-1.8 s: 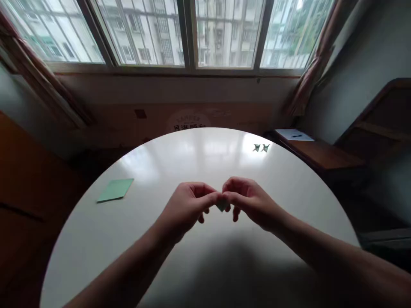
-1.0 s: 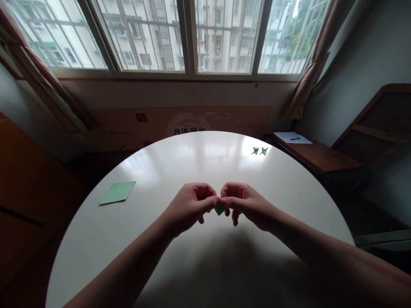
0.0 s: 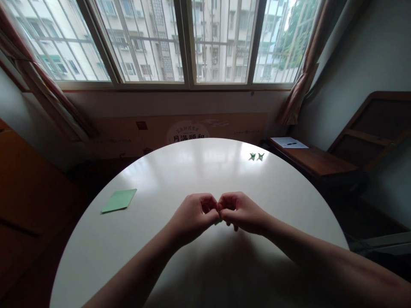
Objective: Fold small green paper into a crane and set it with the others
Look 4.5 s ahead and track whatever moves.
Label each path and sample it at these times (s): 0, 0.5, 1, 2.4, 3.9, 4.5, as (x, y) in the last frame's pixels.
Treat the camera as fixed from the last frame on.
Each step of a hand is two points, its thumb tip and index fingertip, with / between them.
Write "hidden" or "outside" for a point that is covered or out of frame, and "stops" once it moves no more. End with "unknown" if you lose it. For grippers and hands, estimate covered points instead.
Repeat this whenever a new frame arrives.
small folded green paper: (220, 216) (218, 213) (219, 205) (220, 208) (217, 200) (216, 200)
left hand: (217, 215)/(219, 218) (214, 211)/(215, 216) (208, 196)/(209, 199) (216, 203)/(218, 210) (215, 195)/(217, 200) (209, 199)/(217, 195)
right hand: (221, 217)/(221, 217) (219, 214)/(219, 216) (222, 204)/(223, 205) (221, 205)/(221, 206) (216, 205)/(215, 192) (219, 198)/(220, 191)

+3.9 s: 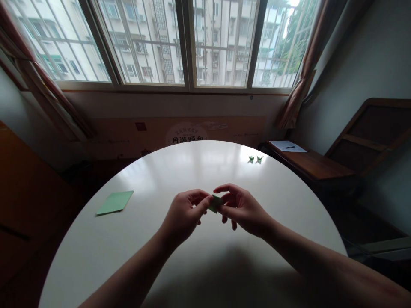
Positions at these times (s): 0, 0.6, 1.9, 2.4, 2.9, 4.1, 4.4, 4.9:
left hand: (214, 198)/(216, 204) (208, 203)/(216, 198) (211, 205)/(220, 201) (217, 205)/(220, 200) (219, 205)/(219, 198) (218, 205)/(219, 191) (220, 204)/(221, 191) (217, 204)/(220, 192)
right hand: (214, 209)/(213, 195) (218, 201)/(219, 194) (219, 200)/(214, 183) (218, 202)/(215, 183) (219, 202)/(215, 182) (220, 199)/(219, 197) (219, 200)/(220, 198) (218, 203)/(220, 199)

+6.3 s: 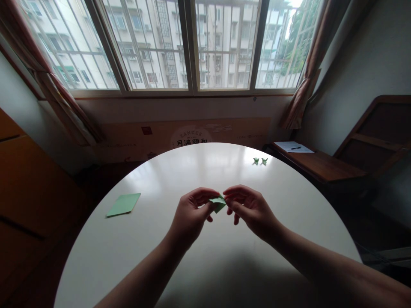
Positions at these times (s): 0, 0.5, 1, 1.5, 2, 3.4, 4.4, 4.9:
small folded green paper: (218, 204) (218, 205) (217, 205) (217, 205) (216, 203) (218, 201) (224, 201) (228, 201)
right hand: (226, 203)/(223, 198) (223, 205)/(219, 201) (223, 210)/(220, 203) (222, 209)/(220, 204) (220, 214)/(220, 204) (223, 206)/(220, 200) (220, 209)/(221, 189) (228, 206)/(223, 185)

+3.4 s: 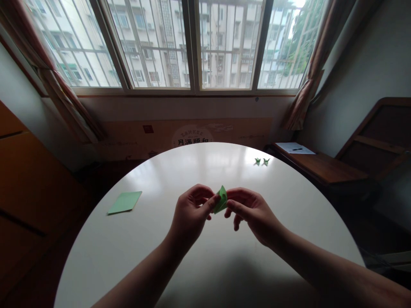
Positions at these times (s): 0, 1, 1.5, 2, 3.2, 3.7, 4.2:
small folded green paper: (220, 200) (226, 200) (230, 200) (229, 205) stops
left hand: (224, 199)/(215, 200) (228, 203)/(226, 201) (224, 202)/(223, 195) (219, 203)/(225, 202) (222, 205)/(223, 206) (220, 205)/(226, 199) (218, 206)/(224, 202)
right hand: (225, 205)/(222, 199) (222, 208)/(223, 189) (230, 205)/(225, 185) (232, 214)/(221, 187) (230, 212)/(222, 189) (229, 207)/(227, 197) (232, 208)/(229, 204)

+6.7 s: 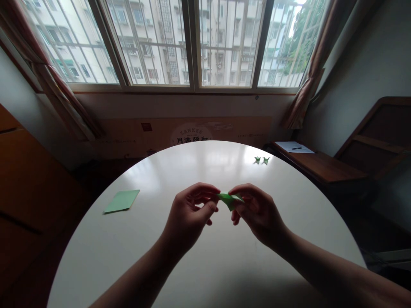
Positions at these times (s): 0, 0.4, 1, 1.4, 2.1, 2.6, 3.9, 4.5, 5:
left hand: (217, 203)/(220, 196) (211, 201)/(216, 202) (215, 202)/(219, 202) (208, 199)/(213, 197) (214, 203)/(219, 208) (216, 192)/(218, 210) (217, 204)/(219, 218) (218, 205)/(218, 216) (225, 203)/(220, 197)
right hand: (232, 206)/(229, 196) (233, 206)/(226, 202) (235, 209)/(229, 202) (237, 205)/(229, 201) (238, 210)/(230, 198) (238, 204)/(229, 202) (236, 210)/(225, 209) (238, 210)/(226, 210) (237, 207)/(227, 204)

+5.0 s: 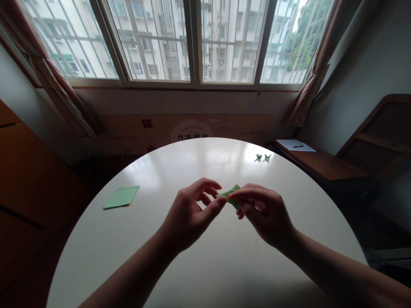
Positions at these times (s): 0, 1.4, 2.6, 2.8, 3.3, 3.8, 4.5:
small folded green paper: (230, 196) (223, 201) (226, 201) (228, 199) (230, 202) (231, 203) (226, 202)
left hand: (226, 199)/(221, 194) (228, 201)/(224, 207) (224, 199)/(224, 195) (224, 200)/(226, 192) (227, 204)/(226, 201) (229, 203)/(227, 197) (226, 198)/(224, 199)
right hand: (239, 204)/(229, 200) (225, 205)/(225, 206) (230, 197)/(230, 204) (232, 196)/(232, 203) (229, 200)/(237, 206) (230, 199)/(239, 205) (230, 195)/(227, 198)

